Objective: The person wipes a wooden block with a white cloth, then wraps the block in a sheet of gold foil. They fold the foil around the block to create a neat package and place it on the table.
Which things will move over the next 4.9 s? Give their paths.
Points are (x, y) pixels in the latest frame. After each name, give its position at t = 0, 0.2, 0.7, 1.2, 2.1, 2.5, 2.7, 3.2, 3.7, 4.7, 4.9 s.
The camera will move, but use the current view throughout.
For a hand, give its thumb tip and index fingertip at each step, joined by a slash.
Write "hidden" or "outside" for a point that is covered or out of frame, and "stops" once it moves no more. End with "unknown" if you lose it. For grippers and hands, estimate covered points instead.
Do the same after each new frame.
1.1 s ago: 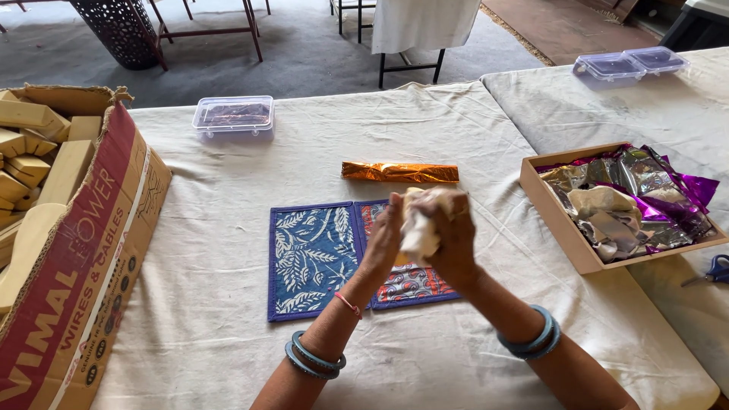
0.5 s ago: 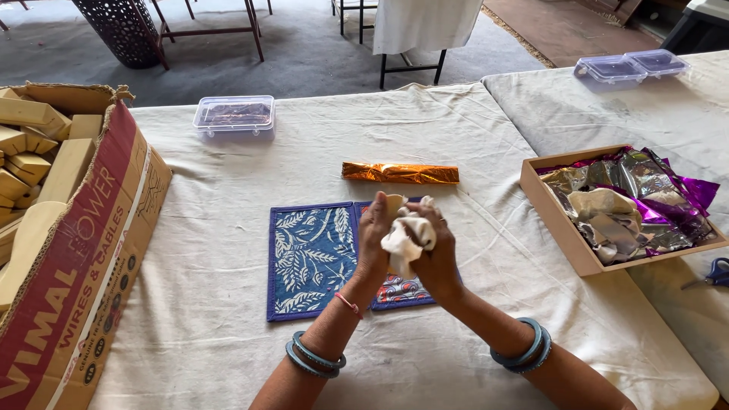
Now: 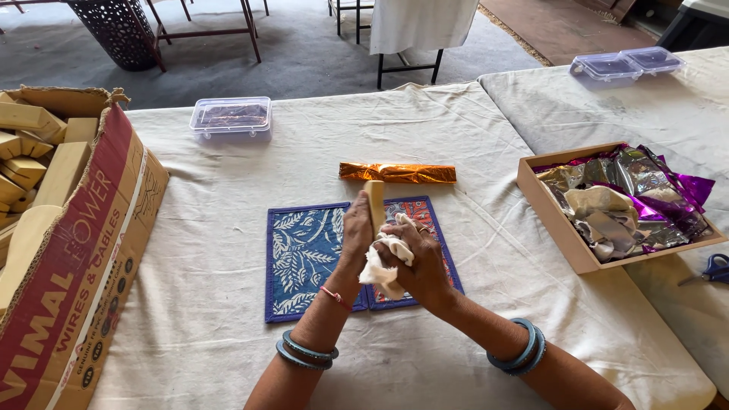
wooden block: (376, 212) (387, 209) (387, 213) (388, 211) (404, 211) (401, 239) (411, 234) (400, 245) (363, 210) (376, 208) (374, 207)
white cloth: (385, 262) (393, 250) (390, 257) (395, 247) (396, 250) (424, 216) (423, 223) (417, 217) (380, 269) (381, 271) (387, 267)
left hand: (356, 193)/(375, 200) (373, 194)/(393, 198) (365, 195)/(394, 204) (378, 197)/(401, 203) (389, 199)/(410, 217) (394, 205)/(414, 236) (406, 218)/(409, 239) (396, 209)/(415, 220) (355, 190)/(370, 197) (369, 192)/(385, 205) (383, 202)/(385, 207)
right hand: (379, 247)/(386, 230) (391, 243)/(394, 222) (386, 258)/(390, 231) (393, 242)/(394, 221) (391, 260)/(389, 237) (422, 205)/(432, 185) (405, 227)/(414, 194) (420, 213)/(417, 197) (378, 265)/(376, 233) (380, 268)/(378, 249) (386, 265)/(383, 244)

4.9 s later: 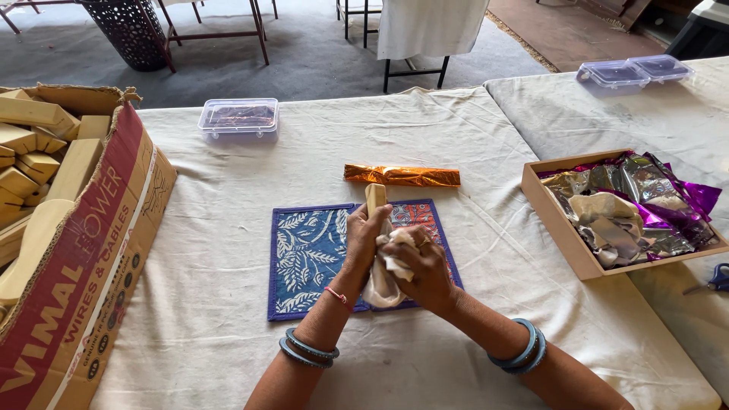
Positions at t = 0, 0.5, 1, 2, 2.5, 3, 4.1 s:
wooden block: (377, 208) (380, 208) (384, 208) (395, 215) (378, 212) (385, 210) (415, 225)
white cloth: (390, 268) (413, 247) (391, 253) (412, 234) (395, 261) (403, 241) (437, 221)
left hand: (387, 204)/(388, 209) (400, 203)/(430, 215) (375, 202)/(395, 208) (392, 205)/(402, 210) (358, 195)/(376, 193) (373, 198)/(392, 203) (417, 215)/(427, 213)
right hand: (388, 267)/(386, 245) (403, 243)/(410, 215) (389, 255)/(393, 224) (408, 230)/(409, 214) (386, 256)/(392, 234) (397, 237)/(405, 220) (422, 226)/(426, 211)

